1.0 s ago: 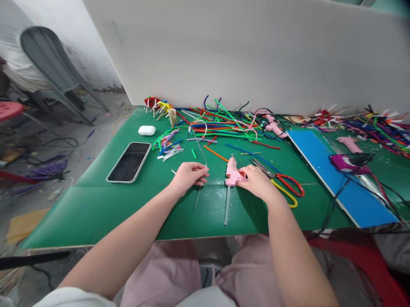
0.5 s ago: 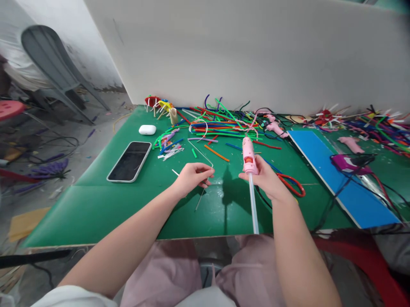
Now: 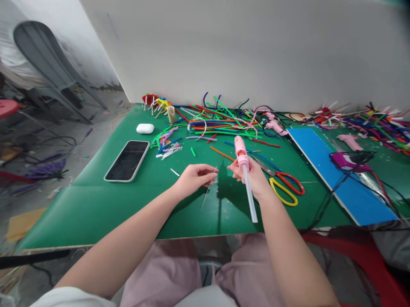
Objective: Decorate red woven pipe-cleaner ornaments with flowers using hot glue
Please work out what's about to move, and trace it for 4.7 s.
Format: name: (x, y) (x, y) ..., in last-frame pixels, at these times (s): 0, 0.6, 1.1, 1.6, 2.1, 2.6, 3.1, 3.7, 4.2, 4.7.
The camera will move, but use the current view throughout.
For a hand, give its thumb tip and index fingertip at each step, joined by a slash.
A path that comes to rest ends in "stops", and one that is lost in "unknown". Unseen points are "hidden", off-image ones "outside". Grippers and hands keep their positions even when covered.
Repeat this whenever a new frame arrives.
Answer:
pink hot glue gun with glue stick: (242, 155) (278, 148) (279, 147) (263, 149) (251, 152) (249, 153) (260, 150) (285, 150) (264, 158) (228, 181)
thin bent wire stem: (214, 175) (210, 161) (205, 165) (209, 172) (209, 172) (212, 176) stops
thin bent wire stem: (215, 171) (214, 160) (207, 162) (207, 167) (205, 171) (218, 172) (220, 177) (222, 175) (204, 166) (196, 168)
left hand: (218, 175)/(218, 173) (210, 168)/(209, 166) (212, 168)/(212, 164) (215, 174)/(210, 178) (208, 169)/(208, 172) (219, 177)/(219, 178) (222, 178)/(224, 174) (222, 185)/(227, 182) (199, 177)/(209, 174) (193, 178)/(197, 178)
right hand: (229, 167)/(234, 164) (258, 153)/(262, 156) (259, 152)/(263, 155) (246, 156)/(250, 158) (235, 161)/(241, 159) (229, 164)/(236, 160) (237, 159)/(244, 158) (266, 151)/(264, 151) (255, 166)/(245, 169) (219, 190)/(223, 197)

